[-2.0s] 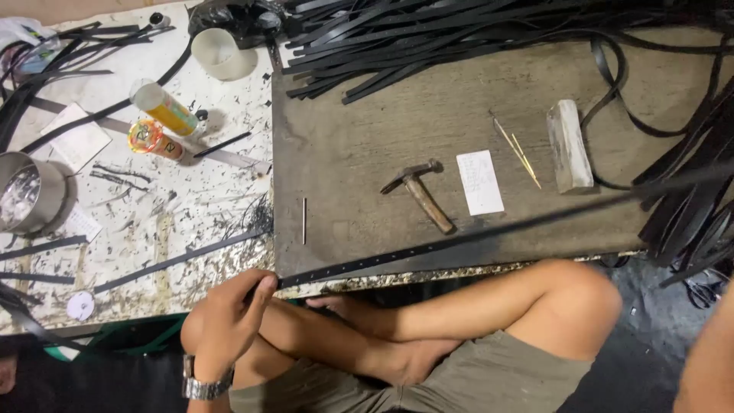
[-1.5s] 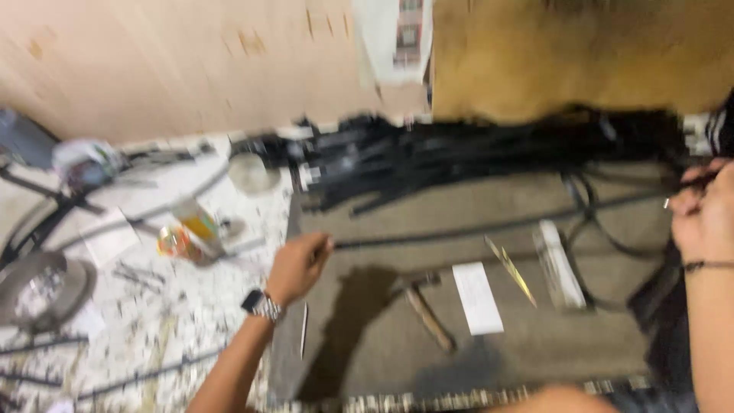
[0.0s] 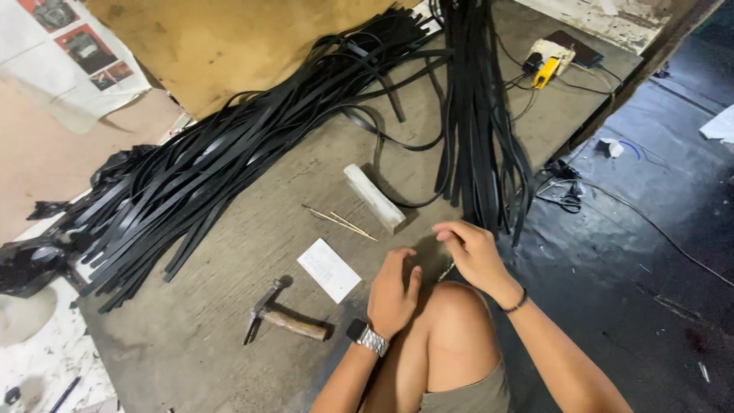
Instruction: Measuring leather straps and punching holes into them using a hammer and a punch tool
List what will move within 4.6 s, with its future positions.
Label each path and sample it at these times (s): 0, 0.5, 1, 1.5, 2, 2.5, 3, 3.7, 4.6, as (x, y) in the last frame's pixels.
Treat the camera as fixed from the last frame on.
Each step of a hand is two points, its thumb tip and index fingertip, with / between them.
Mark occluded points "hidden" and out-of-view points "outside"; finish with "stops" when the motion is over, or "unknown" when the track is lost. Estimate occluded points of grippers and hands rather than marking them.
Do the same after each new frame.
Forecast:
plain black leather strap: hidden hidden hidden (473, 149) (443, 165) (394, 245) (387, 262) (414, 234) (426, 226)
left hand: (416, 271)/(413, 252) (428, 248)/(428, 233) (430, 251)/(430, 238) (427, 251)/(428, 240) (419, 240)/(424, 250) (316, 397)/(320, 408) outside outside outside
right hand: (451, 238)/(435, 232) (491, 210)/(496, 206) (473, 216)/(482, 215) (474, 214)/(477, 217) (451, 258)/(446, 264) (371, 340)/(358, 325) (379, 314)/(375, 301) (456, 184)/(463, 174) (474, 161)/(477, 154)

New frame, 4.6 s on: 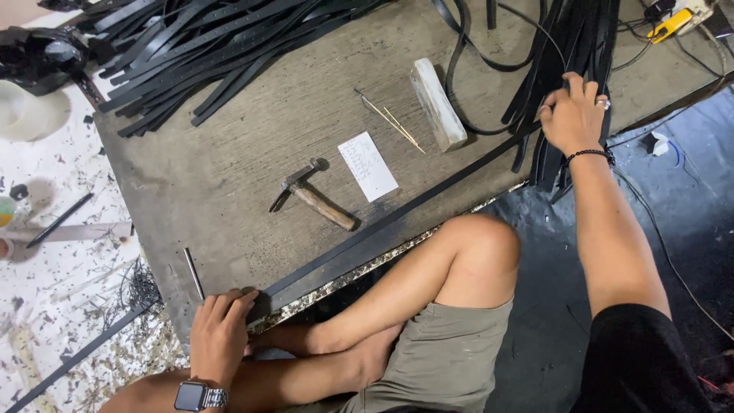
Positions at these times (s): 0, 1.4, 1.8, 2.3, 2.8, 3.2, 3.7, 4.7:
plain black leather strap: (487, 157) (475, 163) (480, 168) (523, 138) (523, 138) (523, 138) (523, 138) (384, 220)
curled black leather template strap: (462, 34) (457, 37) (461, 41) (458, 66) (526, 136) (570, 125) (535, 130) (451, 172)
left hand: (243, 310)/(252, 293) (262, 294)/(265, 279) (429, 200)/(435, 189) (505, 174)/(500, 169) (493, 153)/(480, 150) (506, 142)/(501, 138) (491, 177)/(477, 178) (264, 288)/(264, 276)
right hand: (548, 110)/(554, 103) (477, 128)/(475, 126) (488, 135)/(487, 129) (523, 175)/(518, 173) (575, 118)/(567, 122) (524, 135)/(510, 129) (573, 132)/(562, 160) (400, 208)/(397, 210)

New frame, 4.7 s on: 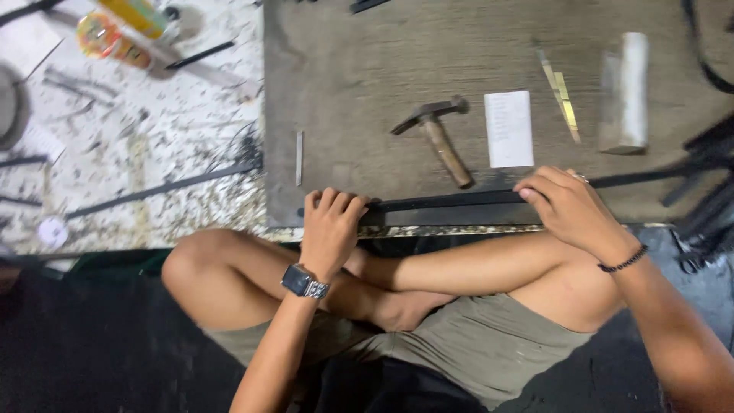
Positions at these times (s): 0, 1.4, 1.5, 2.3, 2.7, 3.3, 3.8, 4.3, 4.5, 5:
plain black leather strap: (505, 197) (481, 196) (482, 196) (484, 197) (522, 190) (524, 189) (524, 191) (545, 185) (534, 187) (535, 187)
curled black leather template strap: (608, 180) (484, 194) (486, 193) (583, 179) (536, 188) (554, 182) (555, 183) (571, 176) stops
short wooden marking stick: (569, 107) (569, 107) (569, 107) (569, 107) (569, 107) (586, 99) (601, 92) (536, 159) (503, 193) (505, 195)
right hand: (527, 193)/(521, 193) (509, 191)/(507, 187) (509, 191)/(507, 186) (500, 197)/(499, 192) (546, 157)/(548, 153) (582, 117)/(589, 110) (589, 119)/(600, 117) (511, 190)/(505, 192) (492, 197)/(485, 195) (491, 200)/(488, 197)

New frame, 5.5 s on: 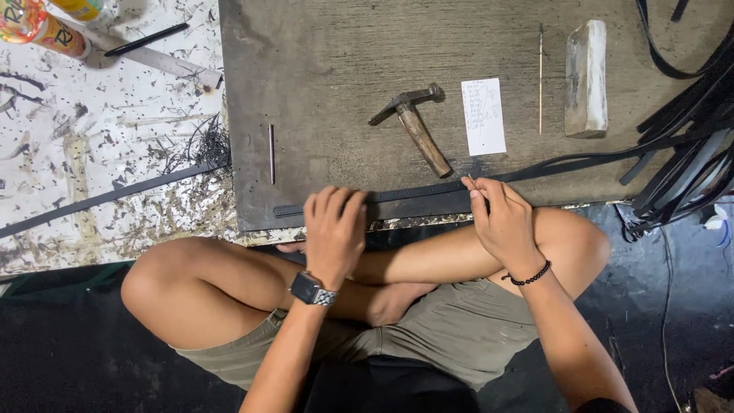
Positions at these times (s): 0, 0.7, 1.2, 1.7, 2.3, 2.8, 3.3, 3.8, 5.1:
curled black leather template strap: (545, 162) (546, 162) (546, 162) (545, 161) (547, 161) (550, 162) (542, 169) (536, 170) (529, 167)
short wooden marking stick: (479, 186) (498, 180) (484, 182) (485, 184) (464, 189) (454, 190) (448, 188) (442, 190) (418, 187)
left hand: (365, 204)/(368, 191) (429, 195)/(431, 191) (428, 194)/(431, 191) (427, 193)/(429, 191) (424, 193)/(427, 183) (423, 198)/(422, 174) (411, 195)/(408, 168) (368, 205)/(365, 189) (357, 204)/(354, 194)
right hand: (473, 189)/(475, 187) (485, 181)/(487, 184) (470, 180)/(469, 185) (470, 181)/(469, 186) (456, 187)/(453, 189) (439, 189)/(439, 192) (439, 187)/(440, 190) (430, 188)/(436, 196) (409, 190)/(410, 192)

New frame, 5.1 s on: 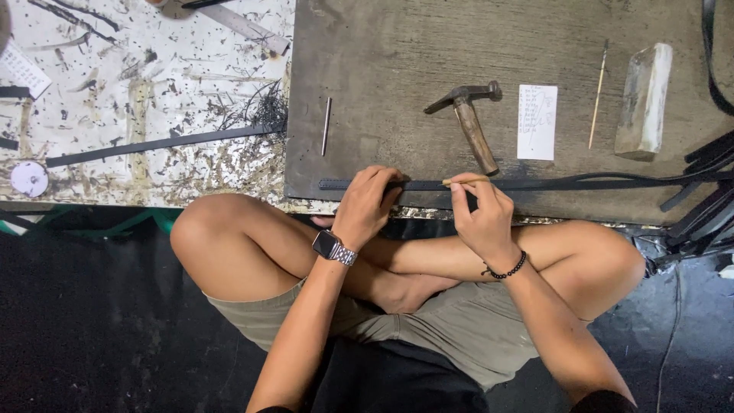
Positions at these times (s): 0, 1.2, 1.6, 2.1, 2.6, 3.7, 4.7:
curled black leather template strap: (585, 176) (570, 175) (568, 178) (559, 175) (552, 175) (540, 176) (541, 175)
short wooden marking stick: (466, 180) (443, 181) (432, 179) (428, 184) (422, 179) (407, 180) (401, 179)
left hand: (399, 189)/(398, 178) (399, 189)/(398, 177) (397, 190)/(397, 179) (378, 189)/(379, 168) (379, 189)/(379, 174) stops
right hand: (454, 182)/(455, 185) (430, 182)/(432, 186) (420, 182)/(421, 185) (418, 184)/(416, 185) (408, 181)/(410, 187) (393, 182)/(395, 186) (392, 184)/(390, 185)

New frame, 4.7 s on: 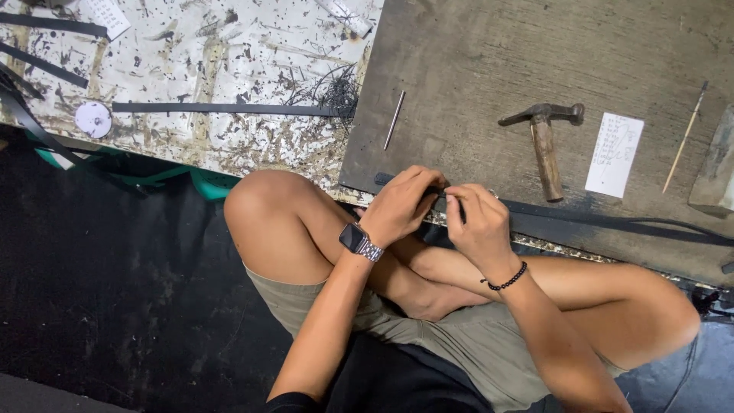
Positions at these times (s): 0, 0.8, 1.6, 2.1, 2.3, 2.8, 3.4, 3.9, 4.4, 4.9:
plain black leather strap: (602, 223) (602, 223) (639, 238) (634, 241) (629, 243) (701, 216) (506, 13) (497, 41) (513, 53) (513, 53)
curled black leather template strap: (637, 219) (711, 238) outside stops
short wooden marking stick: (461, 189) (516, 251) outside (692, 177) (682, 186) stops
metal hole punch: (395, 119) (395, 119) (395, 119) (395, 119) (395, 119) (395, 119) (395, 119) (395, 119) (400, 121) (433, 144)
left hand: (432, 196)/(440, 180) (502, 277)/(514, 271) (445, 217)/(455, 202) (449, 214)/(457, 199) (449, 215)/(457, 204) (467, 247)/(463, 238) (455, 212)/(448, 211) (441, 191)/(426, 192) (395, 128)/(383, 132) (433, 150)/(430, 140)
right hand: (452, 192)/(450, 193) (526, 266)/(512, 248) outside (696, 185)/(727, 169) (680, 203)/(681, 214) outside outside (451, 199)/(462, 161) (460, 191)/(468, 155) (454, 193)/(469, 149)

